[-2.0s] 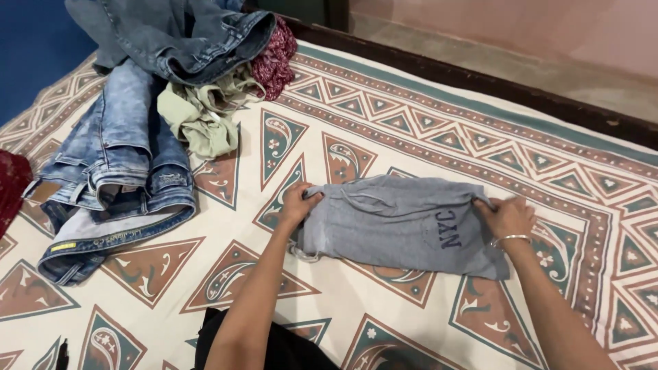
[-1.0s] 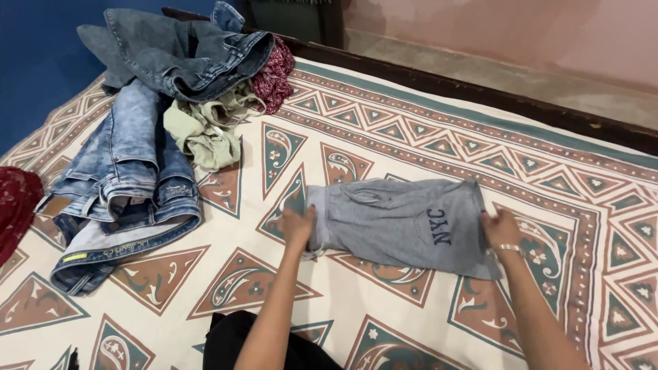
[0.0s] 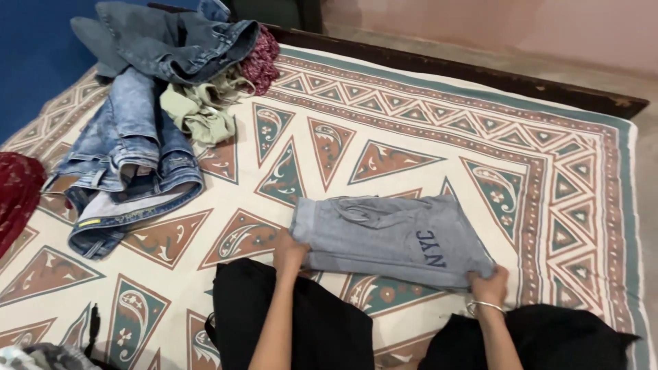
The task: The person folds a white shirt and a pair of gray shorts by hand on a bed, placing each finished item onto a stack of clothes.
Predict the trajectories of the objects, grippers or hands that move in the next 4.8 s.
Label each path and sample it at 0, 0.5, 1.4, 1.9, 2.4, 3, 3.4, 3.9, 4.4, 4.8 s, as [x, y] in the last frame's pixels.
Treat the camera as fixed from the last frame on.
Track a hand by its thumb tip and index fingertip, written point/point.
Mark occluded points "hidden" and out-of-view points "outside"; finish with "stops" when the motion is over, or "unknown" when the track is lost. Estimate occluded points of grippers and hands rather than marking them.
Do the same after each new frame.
gray NYC shorts: [389, 239] [385, 245] [386, 239] [389, 238] [404, 136] [396, 210] [389, 221] [399, 237] [401, 226] [396, 225]
left hand: [311, 244]/[292, 229] [346, 222]/[355, 209] [331, 209]/[324, 187] [328, 219]/[327, 196] [335, 144]/[327, 128] [325, 232]/[330, 229] [321, 236]/[321, 234] [420, 202]/[428, 190] [415, 176]/[411, 177] [344, 193]/[346, 181]
right hand: [467, 271]/[492, 265] [436, 227]/[438, 212] [439, 217]/[436, 187] [447, 216]/[444, 203] [484, 131]/[483, 119] [473, 255]/[459, 243] [474, 247]/[470, 251] [467, 193]/[467, 189] [489, 176]/[491, 173] [474, 239]/[497, 246]

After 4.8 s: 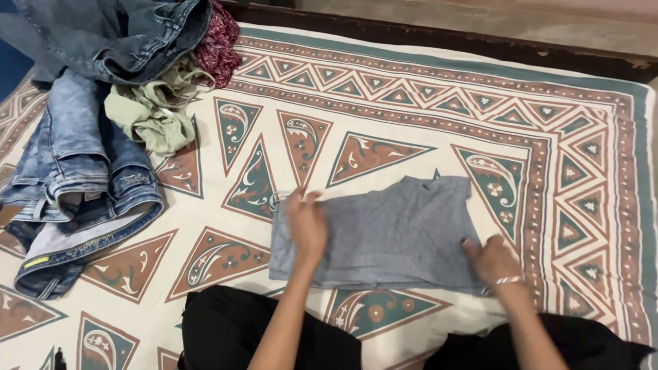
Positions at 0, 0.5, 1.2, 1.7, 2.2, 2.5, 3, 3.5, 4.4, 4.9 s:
gray NYC shorts: [378, 236] [380, 243] [376, 251] [380, 247] [375, 245] [360, 247] [365, 254] [360, 250] [355, 247] [363, 247]
left hand: [317, 208]/[317, 194] [291, 244]/[266, 250] [329, 272]/[321, 248] [402, 262]/[395, 261] [427, 249]/[429, 236] [448, 237]/[438, 218] [445, 213]/[441, 194] [468, 243]/[465, 206] [457, 237]/[456, 208] [457, 238]/[459, 196]
right hand: [466, 243]/[491, 247] [481, 277]/[492, 256] [456, 263]/[474, 259] [470, 255]/[460, 250] [464, 252]/[455, 245] [429, 264]/[438, 242] [450, 300]/[468, 263] [432, 288]/[427, 273] [441, 288]/[456, 276] [448, 286]/[461, 273]

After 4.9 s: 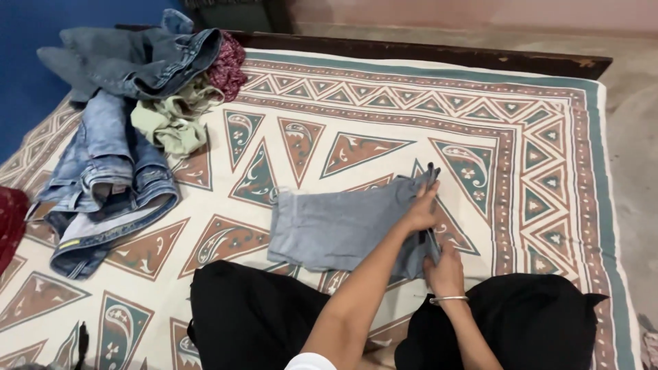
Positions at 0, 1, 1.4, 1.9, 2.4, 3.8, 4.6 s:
gray NYC shorts: [353, 228] [363, 237] [356, 238] [350, 196] [352, 192] [360, 197] [351, 195]
left hand: [437, 218]/[438, 180] [301, 269]/[310, 252] [297, 248]/[291, 247] [289, 128]/[286, 126] [282, 127]/[282, 129] [275, 203]/[261, 196] [267, 178]/[247, 168]
right hand: [428, 259]/[440, 247] [408, 290]/[410, 265] [424, 238]/[422, 232] [397, 124]/[396, 110] [389, 98]/[381, 94] [439, 200]/[444, 187] [417, 161]/[413, 159]

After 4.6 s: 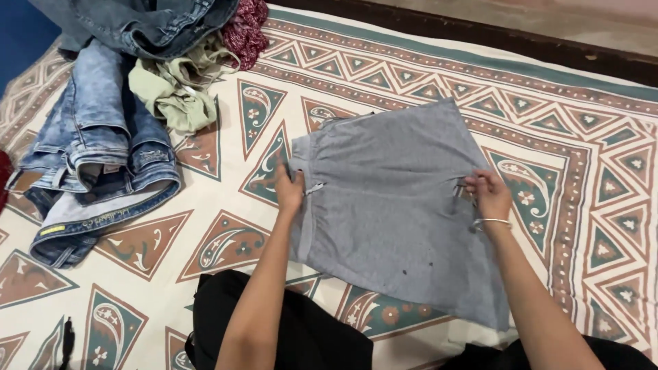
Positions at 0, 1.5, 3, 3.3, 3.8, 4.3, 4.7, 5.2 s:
gray NYC shorts: [396, 203] [409, 207] [415, 126] [424, 11] [394, 200] [397, 211] [398, 202] [407, 197]
left hand: [299, 171]/[278, 155] [307, 233]/[305, 236] [294, 94]/[293, 70] outside [304, 250]/[306, 239] [312, 253]/[297, 253] [317, 246]/[294, 234] [316, 242]/[293, 231]
right hand: [480, 176]/[474, 172] [549, 269]/[543, 276] [569, 89]/[573, 73] outside [518, 283]/[511, 276] [525, 284]/[530, 287] [525, 294]/[534, 286] [485, 215]/[507, 197]

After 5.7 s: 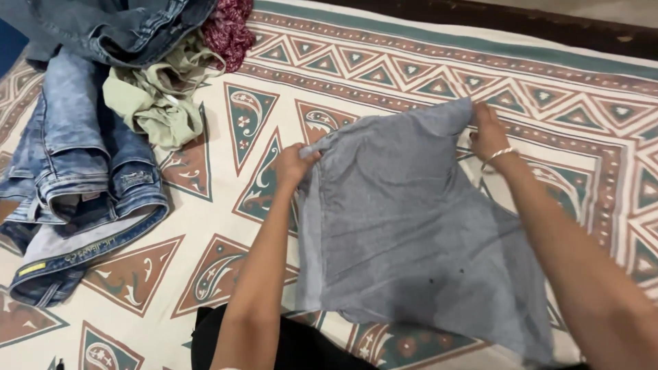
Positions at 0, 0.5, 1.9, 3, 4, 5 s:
gray NYC shorts: [411, 226] [406, 217] [414, 214] [413, 214] [424, 270] [424, 274]
left hand: [320, 159]/[306, 147] [304, 154]/[302, 144] [309, 157]/[291, 158] [300, 166]/[303, 145] [301, 281]/[312, 276] [477, 233]/[474, 229]
right hand: [475, 133]/[477, 104] [474, 106]/[477, 99] [466, 127]/[479, 123] [487, 100]/[476, 98] [542, 342]/[518, 323] [516, 222]/[514, 216]

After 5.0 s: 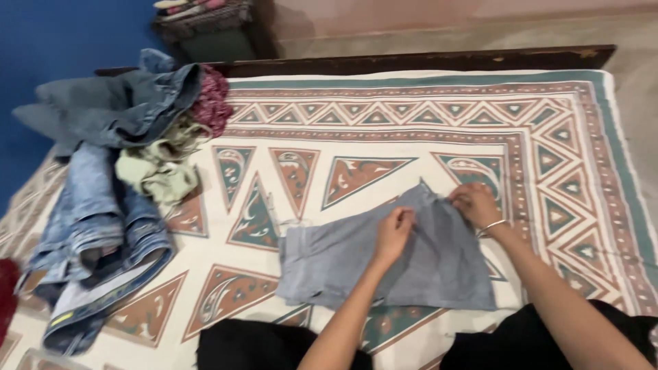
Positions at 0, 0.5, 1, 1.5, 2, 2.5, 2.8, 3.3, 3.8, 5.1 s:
gray NYC shorts: [386, 259] [405, 244] [400, 250] [393, 239] [409, 226] [399, 242] [394, 240] [392, 240] [387, 242] [354, 236]
left hand: [411, 214]/[412, 212] [419, 211]/[415, 200] [427, 200]/[426, 189] [440, 183]/[451, 177] [390, 242]/[393, 228] [337, 247]/[335, 235] [337, 254]/[328, 234] [386, 276]/[383, 255] [389, 275]/[388, 253] [335, 214]/[333, 206]
right hand: [454, 204]/[452, 199] [463, 191]/[461, 173] [434, 200]/[425, 196] [483, 174]/[477, 165] [465, 230]/[494, 219] [475, 234]/[488, 219] [468, 230]/[467, 224] [467, 240]/[474, 220] [452, 217]/[450, 213] [333, 274]/[343, 228]

